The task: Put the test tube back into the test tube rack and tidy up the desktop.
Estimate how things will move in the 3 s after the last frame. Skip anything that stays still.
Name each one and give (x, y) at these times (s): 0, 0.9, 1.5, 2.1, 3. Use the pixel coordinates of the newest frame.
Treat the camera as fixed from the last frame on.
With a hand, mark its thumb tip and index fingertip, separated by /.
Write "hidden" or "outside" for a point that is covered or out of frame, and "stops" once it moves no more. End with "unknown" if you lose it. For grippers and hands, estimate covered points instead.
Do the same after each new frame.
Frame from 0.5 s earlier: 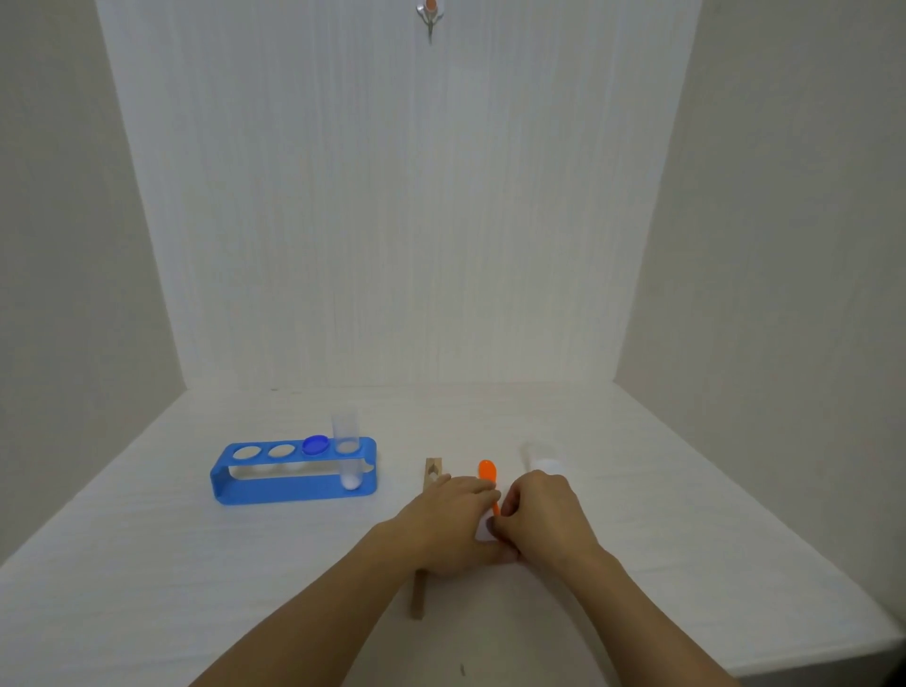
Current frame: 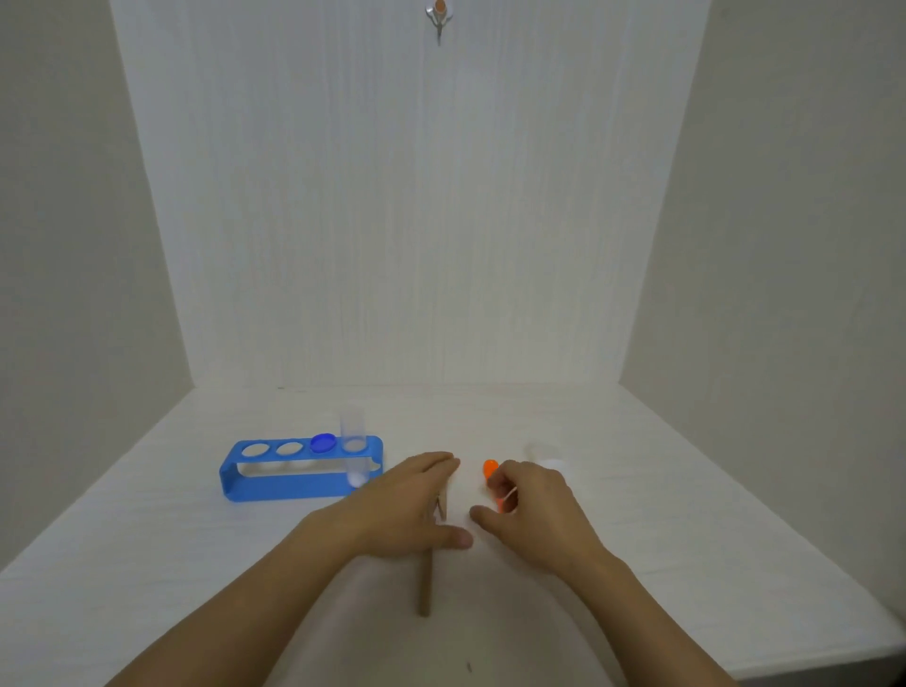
wooden test tube clamp: (430, 541) (438, 528) (418, 525) stops
left hand: (474, 541)/(457, 453) (450, 603)/(451, 484) (351, 435)/(359, 405) (230, 443)/(220, 425) (221, 459)/(239, 453)
right hand: (471, 506)/(488, 483) (438, 542)/(438, 510) (424, 485)/(423, 429) (372, 491)/(386, 460) (359, 499)/(377, 462)

